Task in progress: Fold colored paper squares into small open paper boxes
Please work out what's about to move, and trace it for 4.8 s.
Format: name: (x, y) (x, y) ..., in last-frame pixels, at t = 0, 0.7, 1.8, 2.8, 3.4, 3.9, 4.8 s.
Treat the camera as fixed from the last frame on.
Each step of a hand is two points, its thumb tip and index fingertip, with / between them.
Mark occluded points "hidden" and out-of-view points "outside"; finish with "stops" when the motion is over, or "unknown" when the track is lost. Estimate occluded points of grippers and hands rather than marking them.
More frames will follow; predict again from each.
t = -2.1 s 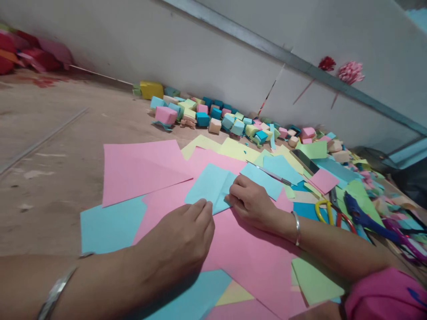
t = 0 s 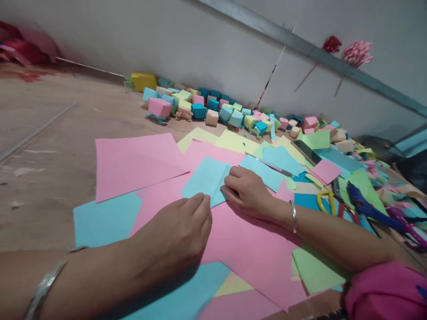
left hand: (195, 224)/(205, 226) (196, 221)/(205, 227) (202, 219)/(201, 231) (206, 215)/(205, 221) (202, 216)/(218, 212) (195, 222)/(219, 214) (207, 217)/(214, 220)
right hand: (224, 186)/(234, 196) (222, 184)/(228, 193) (225, 184)/(229, 193) (224, 185)/(228, 193) (224, 186)/(230, 188) (233, 221)/(222, 207) (241, 188)/(246, 193)

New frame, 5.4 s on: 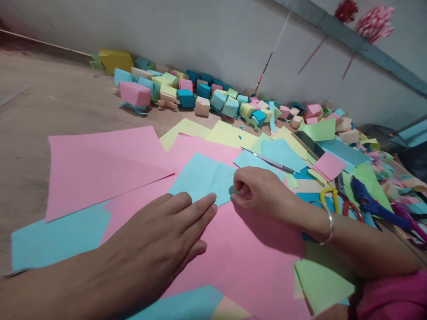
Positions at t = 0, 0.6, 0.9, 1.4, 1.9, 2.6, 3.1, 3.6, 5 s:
light blue paper square: (208, 180) (209, 182) (209, 183) (208, 186) (204, 194) (206, 193) (205, 191) (205, 190) (209, 190)
left hand: (203, 236)/(217, 213) (205, 235)/(215, 213) (199, 242)/(201, 224) (191, 221)/(192, 225) (193, 235)/(200, 237) (194, 243)/(198, 226) (189, 256)/(194, 226) (195, 255)/(204, 237) (196, 253)/(198, 227)
right hand: (240, 195)/(239, 197) (239, 225)/(235, 224) (248, 224)/(244, 227) (252, 195)/(240, 186) (233, 216)/(238, 229) (219, 202)/(232, 209) (214, 202)/(231, 207) (215, 203)/(230, 205) (241, 212)/(242, 218)

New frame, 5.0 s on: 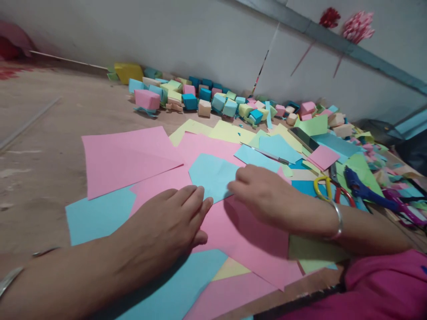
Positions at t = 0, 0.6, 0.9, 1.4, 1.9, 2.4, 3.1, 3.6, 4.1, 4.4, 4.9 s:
left hand: (204, 229)/(204, 208) (205, 229)/(207, 206) (205, 226)/(207, 205) (201, 199)/(196, 203) (200, 199)/(196, 208) (204, 200)/(204, 206) (194, 195)/(198, 200) (196, 196)/(199, 205) (199, 196)/(202, 203) (198, 196)/(200, 203) (202, 201)/(204, 202)
right hand: (240, 193)/(242, 199) (231, 202)/(232, 209) (234, 212)/(235, 214) (242, 215)/(239, 221) (255, 189)/(242, 185) (238, 189)/(239, 199) (232, 188)/(234, 198) (223, 181)/(232, 188) stops

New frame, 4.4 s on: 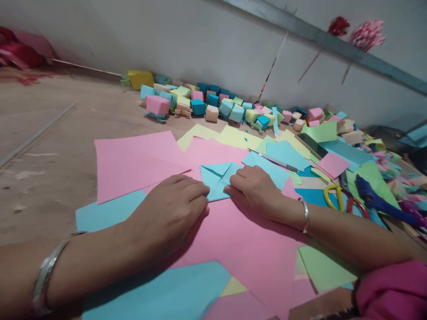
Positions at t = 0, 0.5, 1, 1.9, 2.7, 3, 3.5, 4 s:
light blue paper square: (220, 180) (220, 179) (223, 179) (221, 189) (223, 189) (220, 188) stops
left hand: (206, 203)/(208, 210) (210, 207)/(211, 209) (210, 208)/(211, 209) (209, 207)/(203, 212) (213, 210)/(204, 213) (208, 208)/(203, 220) (209, 207)/(205, 215) (207, 212)/(204, 225)
right hand: (227, 186)/(238, 193) (227, 186)/(239, 192) (233, 210)/(234, 211) (256, 200)/(248, 202) (238, 198)/(242, 208) (232, 194)/(241, 198) (232, 194)/(245, 201) (234, 196)/(240, 198)

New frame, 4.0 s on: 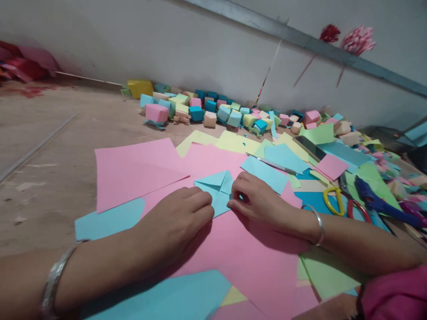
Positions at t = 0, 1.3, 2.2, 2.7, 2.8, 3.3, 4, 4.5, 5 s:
left hand: (206, 219)/(204, 231) (220, 235)/(210, 232) (211, 224)/(203, 232) (204, 211)/(207, 218) (202, 210)/(202, 220) (198, 195)/(197, 205) (204, 193)/(204, 195) (206, 192)/(209, 181) (206, 197)/(212, 185)
right hand: (233, 201)/(239, 203) (237, 202)/(249, 200) (241, 199)/(233, 200) (237, 205)/(237, 211) (236, 201)/(237, 210) (230, 195)/(232, 200) (231, 192)/(231, 191) (230, 192)/(225, 181) (230, 192)/(219, 185)

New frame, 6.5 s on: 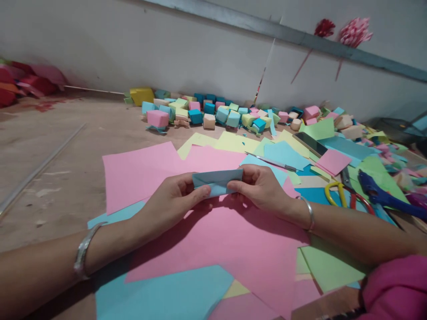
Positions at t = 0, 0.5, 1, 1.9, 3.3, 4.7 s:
light blue paper square: (218, 182) (217, 182) (226, 167) (221, 176) (219, 183) (213, 194)
left hand: (217, 188)/(215, 189) (216, 190)/(215, 197) (211, 189)/(196, 184) (210, 181)/(201, 185) (201, 183)/(210, 181) (214, 201)/(211, 211)
right hand: (227, 185)/(234, 188) (226, 186)/(231, 188) (233, 173)/(235, 173) (229, 180)/(234, 181) (239, 189)/(229, 184) (224, 200)/(220, 200)

